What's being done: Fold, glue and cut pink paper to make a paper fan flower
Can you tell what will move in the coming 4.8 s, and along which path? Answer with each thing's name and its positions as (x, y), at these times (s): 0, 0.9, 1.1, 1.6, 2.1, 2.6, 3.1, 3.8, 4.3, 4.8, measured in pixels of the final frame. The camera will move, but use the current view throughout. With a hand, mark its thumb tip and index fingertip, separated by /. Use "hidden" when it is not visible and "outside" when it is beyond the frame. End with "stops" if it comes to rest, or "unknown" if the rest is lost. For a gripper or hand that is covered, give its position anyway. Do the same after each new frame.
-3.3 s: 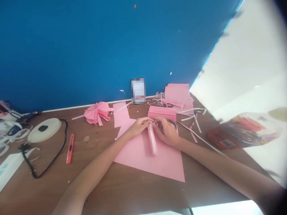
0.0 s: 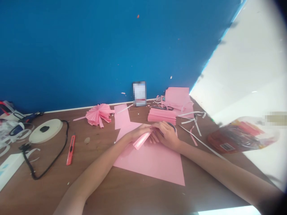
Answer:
left hand: (155, 129)/(157, 135) (153, 135)/(153, 142) (153, 134)/(153, 141) (154, 133)/(154, 140) (154, 132)/(155, 139) (154, 133)/(154, 139) (153, 134)/(154, 139) (153, 131)/(155, 139) (153, 131)/(154, 140) (155, 128)/(156, 138)
right hand: (157, 130)/(152, 128) (157, 134)/(149, 131) (157, 132)/(150, 129) (158, 130)/(153, 127) (158, 130)/(152, 127) (157, 130)/(151, 126) (157, 132)/(150, 128) (157, 130)/(151, 127) (157, 131)/(150, 124) (158, 128)/(154, 121)

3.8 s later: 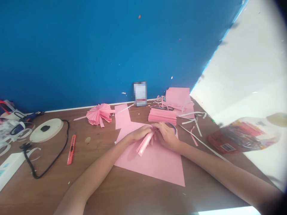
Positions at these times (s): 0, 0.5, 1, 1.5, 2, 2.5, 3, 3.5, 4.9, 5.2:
pink accordion-folded paper strip: (145, 143) (147, 144) (148, 142) (151, 143) (151, 144) (148, 143) stops
left hand: (154, 131)/(155, 139) (153, 131)/(155, 140) (156, 128)/(156, 138) (155, 131)/(156, 138) (155, 132)/(156, 139) (155, 131)/(156, 139) (154, 127)/(156, 137) (157, 127)/(158, 133) (153, 127)/(157, 134) (154, 128)/(155, 136)
right hand: (157, 130)/(151, 127) (158, 131)/(150, 124) (158, 128)/(155, 121) (159, 128)/(155, 118) (159, 129)/(154, 119) (160, 131)/(153, 122) (159, 132)/(152, 125) (159, 128)/(155, 120) (158, 128)/(155, 124) (158, 129)/(155, 127)

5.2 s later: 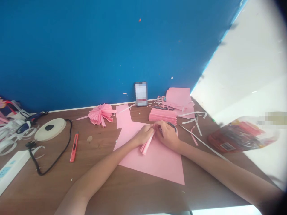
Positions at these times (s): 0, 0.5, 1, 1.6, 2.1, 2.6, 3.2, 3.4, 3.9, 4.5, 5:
pink accordion-folded paper strip: (148, 141) (148, 140) (149, 141) (148, 137) (149, 140) (148, 140) (147, 140) (147, 140) (150, 133) (162, 141) (158, 129)
left hand: (154, 128)/(155, 136) (155, 125)/(157, 133) (155, 128)/(156, 135) (153, 123)/(156, 130) (156, 126)/(157, 133) (156, 127)/(157, 135) (156, 126)/(155, 134) (156, 126)/(155, 133) (155, 124)/(157, 126) (154, 124)/(155, 132) (152, 121)/(155, 126)
right hand: (158, 128)/(155, 126) (158, 128)/(156, 126) (160, 130)/(155, 127) (160, 128)/(155, 125) (160, 128)/(154, 122) (158, 132)/(154, 130) (157, 132)/(152, 130) (158, 132)/(152, 130) (160, 126)/(158, 121) (161, 127)/(157, 121) (157, 128)/(155, 122)

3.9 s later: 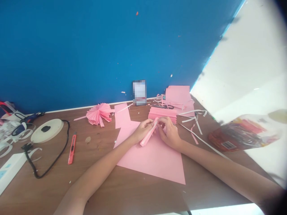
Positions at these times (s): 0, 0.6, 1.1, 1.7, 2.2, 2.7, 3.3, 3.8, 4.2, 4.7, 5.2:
pink accordion-folded paper strip: (149, 133) (162, 141) (157, 128) (156, 124) (163, 126) stops
left hand: (154, 123)/(157, 125) (154, 123)/(154, 132) (152, 120)/(154, 125) (153, 121)/(153, 127) (153, 123)/(152, 129) stops

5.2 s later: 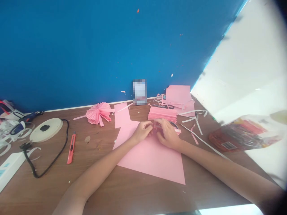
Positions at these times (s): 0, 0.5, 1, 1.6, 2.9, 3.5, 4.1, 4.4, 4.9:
pink accordion-folded paper strip: (165, 127) (166, 127) (166, 126) (154, 119) (153, 129) (152, 130) (144, 129) (144, 131) (145, 131)
thin white tape backing strip: hidden hidden hidden hidden (149, 113) (150, 110) (150, 109) (160, 109) (165, 104)
left hand: (154, 125)/(153, 131) (154, 124)/(154, 130) (155, 124)/(155, 131) (145, 117)/(147, 123) (142, 116)/(143, 123) (143, 115)/(145, 122) (138, 114)/(143, 120) (138, 114)/(142, 119) (143, 115)/(144, 119)
right hand: (160, 131)/(154, 121) (159, 129)/(154, 123) (159, 127)/(153, 122) (164, 126)/(158, 119) (161, 125)/(155, 124) (156, 130)/(149, 120) (157, 128)/(153, 117) (162, 123)/(157, 110) (168, 115)/(166, 104)

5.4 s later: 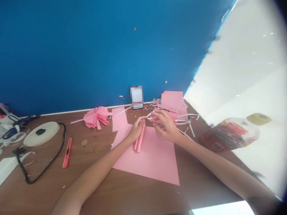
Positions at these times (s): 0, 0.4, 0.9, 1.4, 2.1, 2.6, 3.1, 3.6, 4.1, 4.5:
pink accordion-folded paper strip: (140, 137) (139, 134) (139, 133) (138, 132) (138, 131) (139, 131) (141, 130) (139, 130) stops
pink accordion-folded paper strip: (162, 116) (161, 117) (160, 118) (157, 118) (156, 125) (153, 127) (152, 124) (151, 122) (149, 125) (148, 127)
thin white tape backing strip: (152, 113) (183, 104) hidden hidden hidden hidden hidden hidden hidden hidden
left hand: (144, 120)/(147, 118) (139, 118)/(143, 118) (141, 123)/(142, 118) (144, 122)/(140, 116) (144, 123)/(144, 119) (141, 119)/(142, 123) (144, 121)/(142, 122) (141, 118)/(142, 124) (141, 119)/(140, 120) (144, 121)/(139, 120)
right hand: (156, 124)/(150, 113) (165, 114)/(169, 102) (161, 120)/(160, 118) (159, 117)/(159, 117) (155, 119)/(155, 114) (151, 124)/(156, 125) (151, 127)/(151, 120) (153, 123)/(152, 117) (149, 129)/(148, 119) (150, 133)/(146, 122)

